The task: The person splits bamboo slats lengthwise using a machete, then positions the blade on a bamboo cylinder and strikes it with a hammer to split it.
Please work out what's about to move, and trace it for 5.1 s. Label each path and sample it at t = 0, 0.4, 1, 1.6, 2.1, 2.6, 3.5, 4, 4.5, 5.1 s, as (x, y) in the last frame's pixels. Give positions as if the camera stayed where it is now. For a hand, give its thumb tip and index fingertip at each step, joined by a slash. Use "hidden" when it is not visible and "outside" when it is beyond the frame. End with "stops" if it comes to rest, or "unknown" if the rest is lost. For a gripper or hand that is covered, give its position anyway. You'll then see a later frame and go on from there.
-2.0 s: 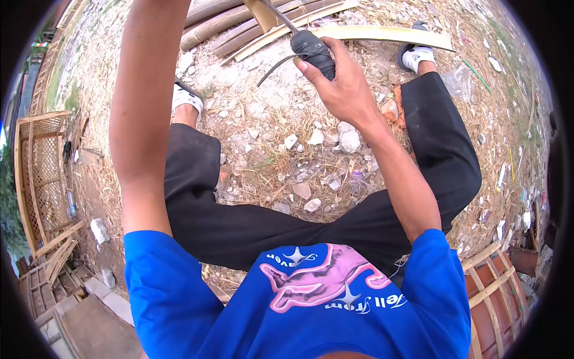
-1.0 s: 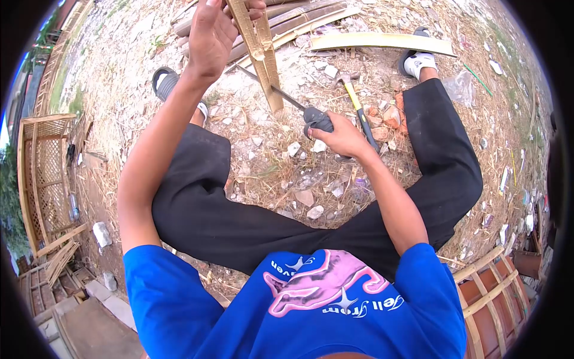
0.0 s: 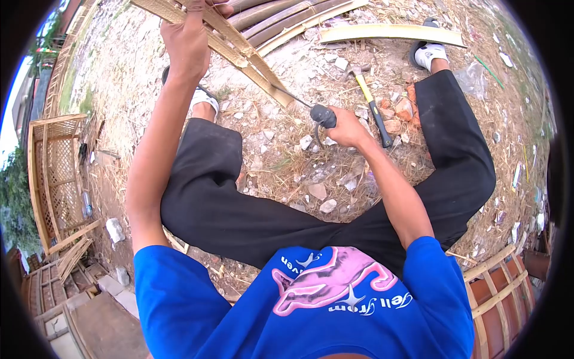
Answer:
machete with black wrapped handle: (296, 98) (289, 99) (300, 108) (352, 44) (341, 46) (332, 53) (336, 44) (359, 42) (404, 28) (416, 35)
narrow split bamboo slat: (235, 49) (235, 57) (253, 44) outside outside (225, 40) (221, 34) (200, 26) outside (300, 17)
left hand: outside (183, 1)/(195, 2) outside outside outside (162, 44)/(151, 40) (146, 43)/(134, 44) (110, 49)/(107, 53) outside (323, 15)/outside
right hand: (329, 130)/(324, 120) (322, 137)/(322, 119) (323, 142)/(323, 133) (371, 84)/(376, 71) (371, 77)/(373, 66) (371, 79)/(370, 65) (377, 76)/(376, 61) (391, 77)/(392, 68) (412, 72)/(417, 70) (417, 76)/(421, 76)

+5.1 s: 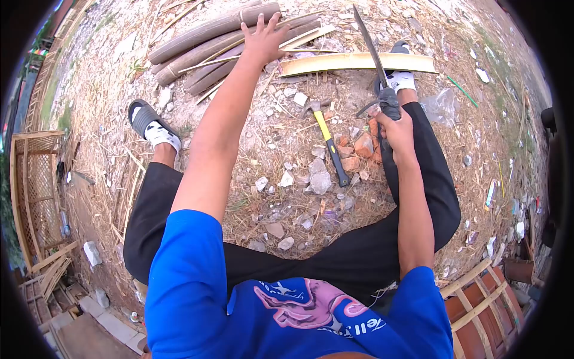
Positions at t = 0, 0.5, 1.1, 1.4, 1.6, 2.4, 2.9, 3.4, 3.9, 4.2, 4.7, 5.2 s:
machete with black wrapped handle: (378, 68) (309, 133) (280, 149) (280, 149) (280, 149) (280, 149) (280, 149) (279, 150) (334, 206) (380, 107) (267, 11) (277, 9)
narrow split bamboo slat: (256, 54) (267, 57) (260, 60) (270, 66) (272, 66) (248, 65) stops
wide curved bamboo section: (359, 61) (359, 61) (359, 61) (359, 61) (357, 62) (315, 9) (209, 37) (227, 29) (219, 24) (223, 27) (253, 31) (268, 24)
left hand: (280, 50)/(286, 27) (218, 74)/(215, 60) (222, 86)/(223, 64) (224, 91)/(224, 76) (230, 95)/(230, 83) (244, 6)/outside outside outside outside outside (259, 1)/outside (279, 20)/(256, 7)
right hand: (375, 116)/(380, 114) (352, 157)/(352, 139) (326, 131)/(325, 119) (350, 109)/(354, 100) (373, 68)/(377, 75) (324, 0)/outside (277, 111)/(283, 83) (306, 169)/(310, 148) (323, 232)/(329, 208) (341, 230)/(354, 204) (254, 131)/(266, 98) (259, 120)/(278, 84)

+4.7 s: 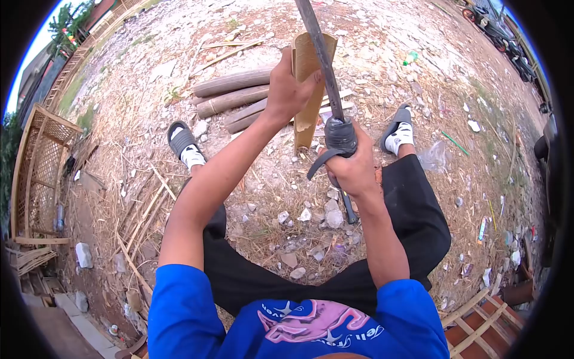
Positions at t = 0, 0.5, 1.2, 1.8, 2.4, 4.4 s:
machete with black wrapped handle: (330, 81) (336, 81) (400, 71) (335, 78) (334, 80) hidden
left hand: (327, 73)/(308, 59) (334, 87)/(320, 75) (332, 85)/(316, 73) (332, 90)/(317, 75) (332, 95)/(319, 73) unknown
right hand: (319, 150)/(327, 133) (323, 144)/(334, 126) (353, 133)/(364, 111) (323, 139)/(328, 132) (322, 141)/(327, 135) unknown

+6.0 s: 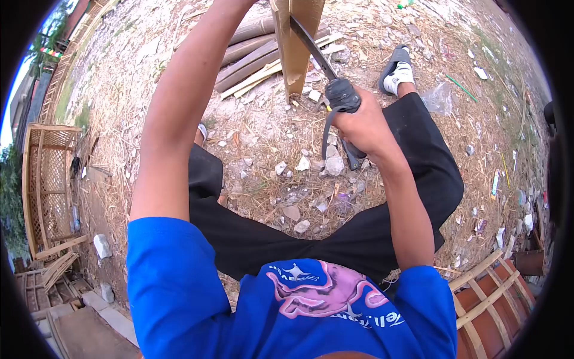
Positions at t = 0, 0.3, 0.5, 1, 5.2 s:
machete with black wrapped handle: hidden hidden (306, 53) hidden (321, 89)
wide curved bamboo section: hidden hidden (291, 36) hidden (319, 51)

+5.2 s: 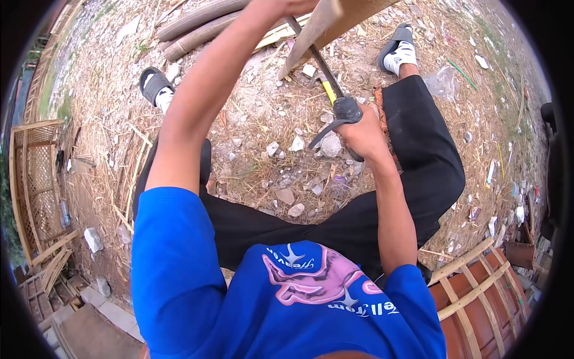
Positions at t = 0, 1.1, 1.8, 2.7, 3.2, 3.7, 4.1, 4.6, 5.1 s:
machete with black wrapped handle: (323, 65) (295, 68) (315, 73) (297, 65) (305, 58) (307, 49) (306, 54) (306, 56) (311, 53)
wide curved bamboo section: (323, 22) (275, 27) (319, 20) (279, 14) (305, 14) (320, 15) (314, 18) (317, 21) (330, 16)
left hand: outside outside outside outside (287, 13)/(284, 6) unknown
right hand: (333, 125)/(336, 119) (306, 107)/(310, 96) (325, 123)/(328, 116) (315, 112)/(315, 101) (321, 111)/(325, 104) (324, 111)/(326, 104) (320, 117)/(323, 108) stops

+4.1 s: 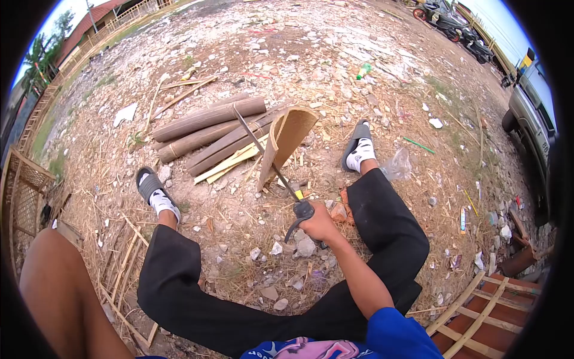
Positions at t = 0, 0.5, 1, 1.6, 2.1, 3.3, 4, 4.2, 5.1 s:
machete with black wrapped handle: (279, 173) (279, 175) (283, 172) (282, 173) (275, 177) (274, 187) (271, 183) (275, 189) (273, 190)
wide curved bamboo section: (284, 141) (287, 143) (297, 137) (295, 129) (278, 140) (259, 147) (260, 141) (260, 150) (272, 159)
left hand: (208, 195)/(219, 180) (225, 175)/(230, 166) (229, 178)/(234, 169) (233, 174)/(238, 163) (256, 92)/(258, 82) (265, 113)/(270, 104) (269, 123)/(266, 112) (199, 97)/(256, 87) (245, 158)/(288, 110)
right hand: (293, 225)/(295, 217) (292, 226)/(297, 219) (293, 224)/(298, 218) (293, 221)/(301, 218) (290, 225)/(293, 216) (290, 224)/(292, 214) (288, 223)/(290, 213) (288, 227)/(291, 218) (282, 222)/(289, 210)

